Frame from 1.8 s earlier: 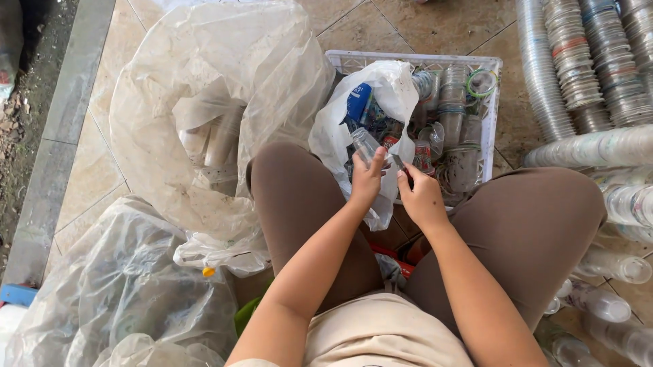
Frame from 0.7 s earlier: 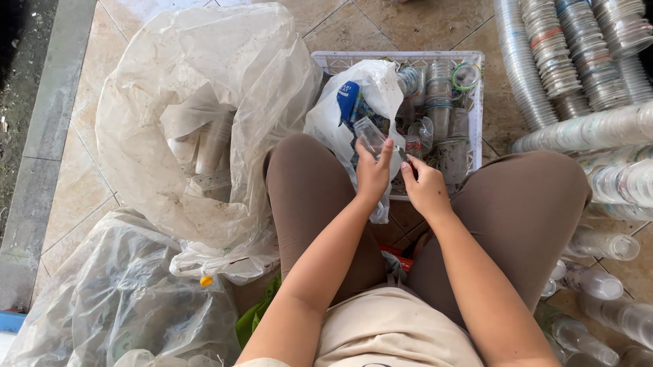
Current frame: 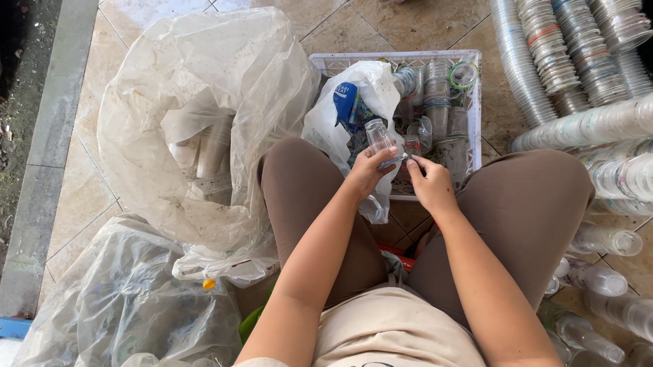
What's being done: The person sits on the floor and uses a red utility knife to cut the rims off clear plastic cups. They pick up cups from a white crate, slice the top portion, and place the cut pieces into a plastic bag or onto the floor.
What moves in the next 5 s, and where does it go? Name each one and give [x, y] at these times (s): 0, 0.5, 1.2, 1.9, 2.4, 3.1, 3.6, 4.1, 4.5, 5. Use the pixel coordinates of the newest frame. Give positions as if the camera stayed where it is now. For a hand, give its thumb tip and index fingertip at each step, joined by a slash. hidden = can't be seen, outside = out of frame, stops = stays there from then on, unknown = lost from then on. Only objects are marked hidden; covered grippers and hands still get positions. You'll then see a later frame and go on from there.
clear plastic cup: [382, 142] [366, 137] [379, 144] [375, 144] [375, 148] [373, 143] [378, 149] [381, 149] [374, 147] [381, 150]
left hand: [396, 150]/[393, 142] [374, 137]/[376, 131] [386, 144]/[388, 140] [388, 143]/[379, 143] [388, 146]/[379, 147] [384, 140]/[379, 140] [383, 141]/[384, 146] [391, 146]/[383, 149] [385, 142]/[378, 146] [389, 144]/[383, 149]

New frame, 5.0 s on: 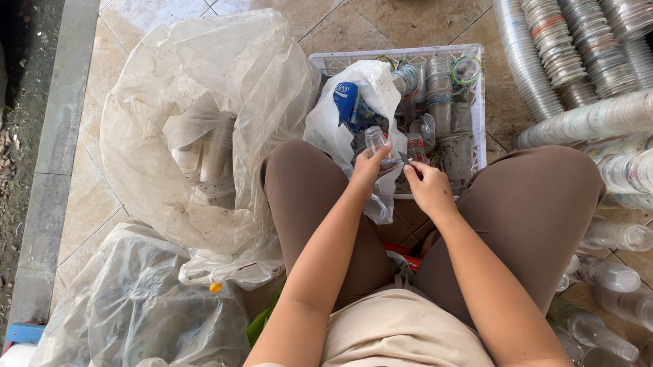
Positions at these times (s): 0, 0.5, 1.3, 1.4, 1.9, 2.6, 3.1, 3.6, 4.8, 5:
red utility knife: [412, 166] [425, 189] [411, 183] [407, 179] [409, 190] [408, 164] [423, 180] [417, 177] [405, 164] [404, 163]
clear plastic cup: [381, 149] [385, 160] [377, 163] [372, 164] [355, 160] [363, 152] [364, 158] [370, 169] [369, 163] [368, 161]
left hand: [389, 143]/[383, 147] [381, 138]/[394, 147] [375, 143]/[383, 157] [370, 146]/[374, 158] [355, 146]/[355, 156] [365, 142]/[363, 145] [372, 148]/[365, 150] [363, 151]/[365, 161] [362, 145]/[362, 156] [364, 145]/[362, 156]
right hand: [409, 167]/[410, 166] [402, 163]/[407, 149] [400, 148]/[403, 154] [400, 142]/[404, 155] [388, 149]/[389, 146] [398, 154]/[398, 167] [393, 158]/[403, 173] [395, 159]/[401, 172] [400, 159]/[406, 168] [399, 157]/[405, 167]

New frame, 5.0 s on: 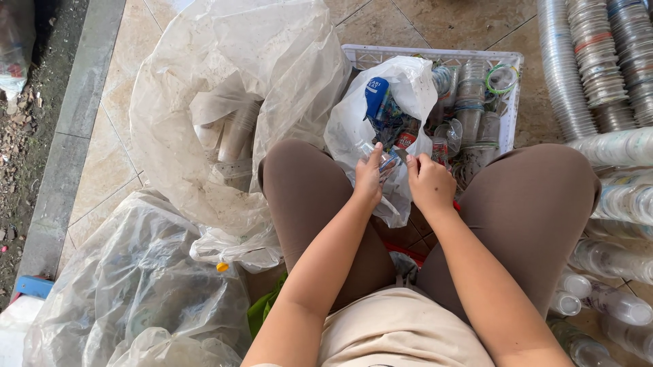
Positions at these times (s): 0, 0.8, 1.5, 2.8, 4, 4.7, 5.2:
red utility knife: [415, 165] [414, 165] [412, 165] [415, 165] [412, 167] [410, 168] [421, 195]
left hand: [378, 142]/[374, 153] [372, 140]/[371, 150] [378, 140]/[373, 150] [375, 140]/[371, 147] [377, 145]/[366, 156] [363, 152]/[380, 159] [383, 144]/[373, 151]
right hand: [411, 158]/[416, 169] [407, 159]/[415, 168] [412, 161]/[409, 180] [410, 160]/[409, 175] [406, 160]/[408, 174] stops

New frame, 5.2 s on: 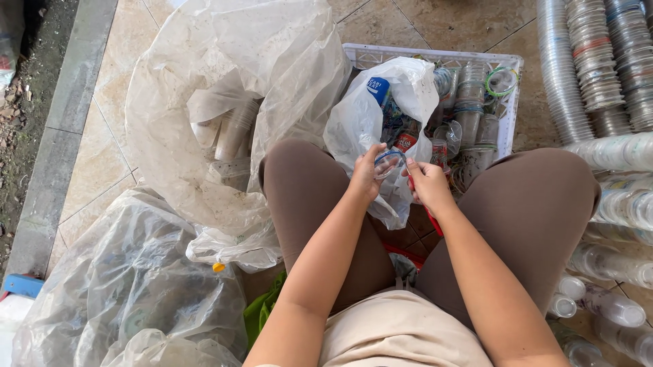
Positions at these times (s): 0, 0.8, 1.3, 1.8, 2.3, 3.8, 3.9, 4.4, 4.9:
red utility knife: [420, 196] [415, 191] [412, 188] [412, 181] [417, 201] [412, 174] stops
clear plastic cup: [385, 163] [378, 155] [377, 153] [381, 162] [374, 154] stops
left hand: [383, 143]/[373, 151] [383, 149]/[361, 153] [377, 144]/[355, 147] [375, 152]/[359, 152] [371, 146]/[355, 145] stops

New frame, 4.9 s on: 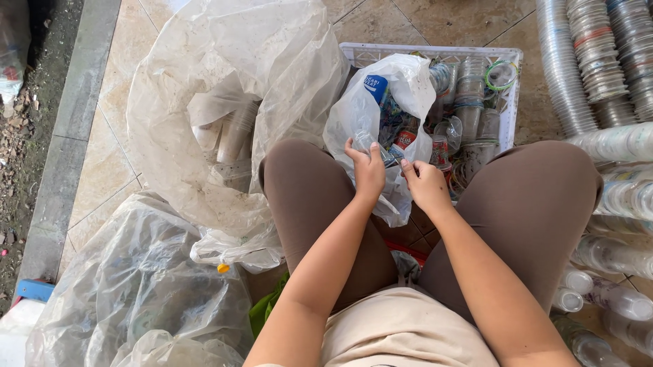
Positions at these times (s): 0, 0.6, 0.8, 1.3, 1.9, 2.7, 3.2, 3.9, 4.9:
red utility knife: [409, 175] [408, 171] [416, 173] [423, 193] [417, 189] [416, 175] [415, 165] [424, 174] [437, 174]
clear plastic cup: [374, 149] [378, 151] [385, 155] [386, 150] [380, 148] [379, 148] [381, 148] [391, 159] [385, 151]
left hand: [372, 146]/[351, 141] [375, 146]/[353, 142] [382, 152]/[356, 142] [388, 146]/[368, 142] [383, 147]/[357, 142] [381, 145]/[354, 143] [387, 146]/[359, 139] [388, 147]/[369, 155] [372, 135]/[381, 143]
right hand: [406, 160]/[406, 183] [405, 160]/[406, 177] [412, 157]/[409, 176] [412, 156]/[405, 172] [409, 157]/[405, 176] [412, 158]/[410, 180] [416, 156]/[412, 176] [401, 160]/[403, 156] [419, 149]/[420, 148]

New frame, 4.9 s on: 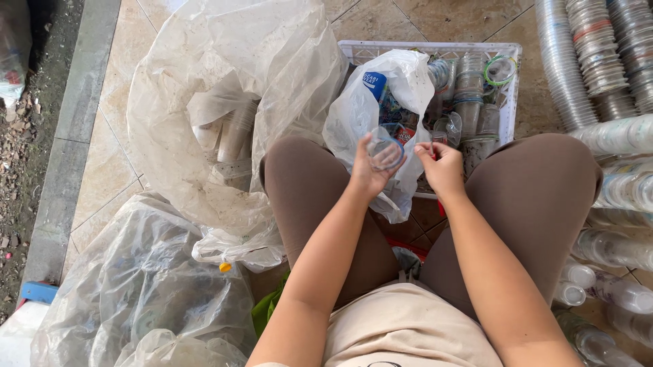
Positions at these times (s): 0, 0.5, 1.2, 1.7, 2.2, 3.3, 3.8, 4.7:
red utility knife: [436, 171] [427, 177] [430, 178] [431, 181] [423, 188] outside outside [636, 204]
clear plastic cup: [384, 150] [384, 143] [402, 142] [395, 136] [382, 139] outside [602, 343] hidden
left hand: [370, 134]/[379, 141] [350, 126]/[381, 135] [380, 138]/[385, 124] [376, 136]/[378, 130] [363, 138]/[363, 132] outside [645, 333]/outside [453, 188]/[461, 181]
right hand: [417, 147]/[418, 145] [408, 147]/[412, 141] [418, 140]/[421, 144] [413, 144]/[420, 148] [396, 163]/[396, 167] outside [608, 355]/[622, 362] [640, 165]/outside

